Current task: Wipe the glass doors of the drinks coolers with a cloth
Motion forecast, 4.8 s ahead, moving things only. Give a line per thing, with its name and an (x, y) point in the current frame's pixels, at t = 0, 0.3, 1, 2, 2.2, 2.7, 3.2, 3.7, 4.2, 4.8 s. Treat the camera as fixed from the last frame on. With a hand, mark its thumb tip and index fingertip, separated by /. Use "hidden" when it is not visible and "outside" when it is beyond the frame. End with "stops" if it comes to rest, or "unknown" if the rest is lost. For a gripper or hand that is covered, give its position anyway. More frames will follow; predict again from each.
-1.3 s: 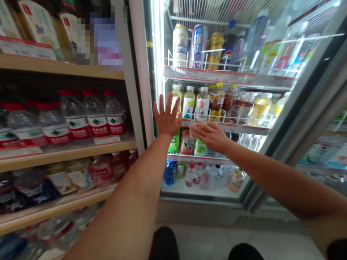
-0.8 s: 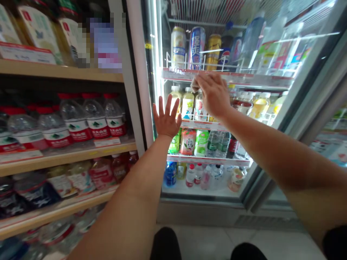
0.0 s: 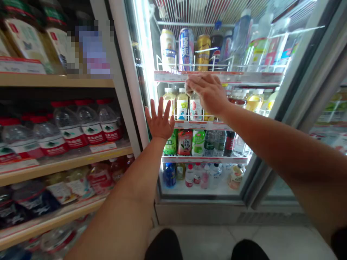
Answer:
beige patterned cloth: (191, 87) (202, 106) (249, 101) (228, 113) (222, 89) (170, 102) (178, 115) (181, 105) (212, 81) (217, 93)
left hand: (173, 116)/(169, 102) (173, 117)/(169, 101) (175, 116)/(169, 101) (173, 117)/(169, 101) (173, 117)/(170, 102) (173, 117)/(165, 101) (173, 118)/(169, 107) (173, 114)/(172, 116) (206, 95)/(218, 81) (213, 101)/(223, 87)
right hand: (196, 93)/(185, 85) (207, 108)/(195, 102) (253, 106)/(246, 94) (236, 117)/(225, 109) (227, 96)/(218, 82) (177, 103)/(167, 100) (218, 106)/(216, 88) (231, 110)/(233, 93) stops

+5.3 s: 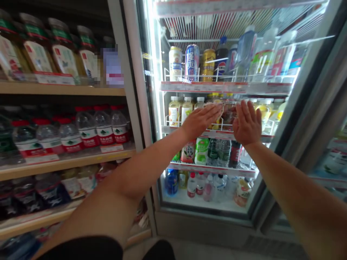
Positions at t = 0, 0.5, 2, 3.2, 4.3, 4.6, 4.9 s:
beige patterned cloth: (217, 109) (217, 112) (207, 95) (203, 90) (203, 107) (205, 121) (180, 94)
left hand: (206, 114)/(221, 108) (206, 118)/(223, 113) (198, 105)/(216, 91) (195, 104)/(209, 91) (195, 115)/(210, 111) (198, 125)/(212, 117) (185, 112)/(191, 97)

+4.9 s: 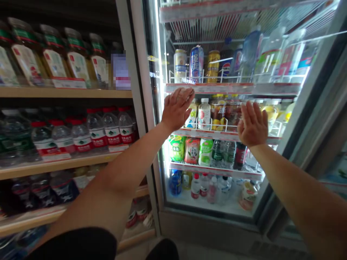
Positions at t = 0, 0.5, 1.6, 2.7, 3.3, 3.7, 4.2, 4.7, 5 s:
beige patterned cloth: (185, 95) (183, 118) (214, 91) (234, 119) (235, 118) (224, 113) (190, 119) (188, 100) (198, 121)
left hand: (190, 113)/(196, 98) (186, 131)/(193, 118) (214, 111)/(221, 96) (211, 126)/(216, 111) (182, 124)/(176, 108) stops
right hand: (239, 121)/(242, 105) (239, 122)/(242, 105) (240, 121)/(241, 105) (237, 122)/(240, 109) (239, 126)/(232, 116) (229, 119)/(225, 106) (194, 120)/(184, 116) (193, 107)/(183, 100) (201, 121)/(192, 116)

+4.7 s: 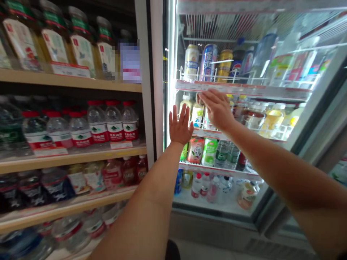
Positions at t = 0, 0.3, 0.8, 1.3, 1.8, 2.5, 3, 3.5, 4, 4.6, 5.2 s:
beige patterned cloth: (202, 97) (211, 120) (239, 119) (281, 123) (271, 140) (224, 134) (211, 121) (198, 113) (198, 93) (234, 101) (264, 112)
right hand: (206, 106)/(196, 97) (213, 121)/(204, 115) (243, 127)/(234, 119) (283, 130)/(281, 120) (273, 147)/(268, 140) (229, 142)/(222, 135) (216, 126)/(207, 118) (202, 115)/(192, 109) (202, 96)/(194, 90) (239, 101)/(231, 94) (270, 117)/(260, 110)

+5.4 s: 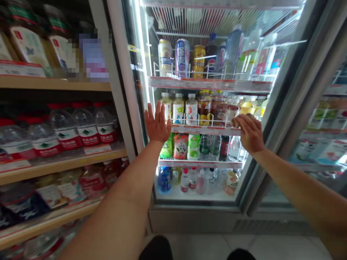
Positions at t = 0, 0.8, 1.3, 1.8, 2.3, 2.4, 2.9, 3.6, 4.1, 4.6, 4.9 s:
beige patterned cloth: (236, 122) (207, 148) (180, 135) (175, 106) (178, 117) (178, 116) (183, 138) (194, 137) (190, 119) (199, 99) (200, 91)
left hand: (169, 120)/(163, 105) (169, 120)/(163, 105) (168, 120)/(163, 105) (169, 120)/(163, 105) (171, 123)/(168, 109) (170, 123)/(165, 108) (179, 125)/(187, 118) (191, 129)/(191, 115) (194, 131)/(206, 128) (201, 112)/(213, 105) (199, 100)/(212, 89)
right hand: (241, 123)/(236, 116) (210, 151)/(201, 147) (185, 138)/(175, 135) (180, 109)/(173, 104) (203, 115)/(198, 101) (213, 115)/(212, 99) (215, 118)/(215, 103) stops

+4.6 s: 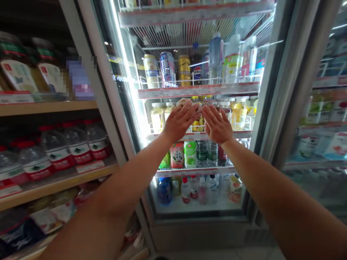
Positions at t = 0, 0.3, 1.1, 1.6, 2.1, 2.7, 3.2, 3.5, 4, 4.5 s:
beige patterned cloth: (187, 106) (186, 99) (173, 96) (193, 108) (195, 119) (170, 107) (175, 125) (161, 120) (171, 135) (190, 139)
left hand: (190, 119)/(202, 111) (186, 108)/(198, 96) (167, 106)/(178, 93) (189, 118)/(201, 106) (189, 125)/(206, 118) (170, 118)/(179, 105) (172, 132)/(184, 123) (162, 131)/(170, 120) (169, 144)/(179, 136) (185, 145)/(195, 137)
right hand: (206, 123)/(202, 109) (206, 123)/(202, 109) (204, 127)/(199, 113) (206, 125)/(202, 110) (210, 120)/(212, 104) stops

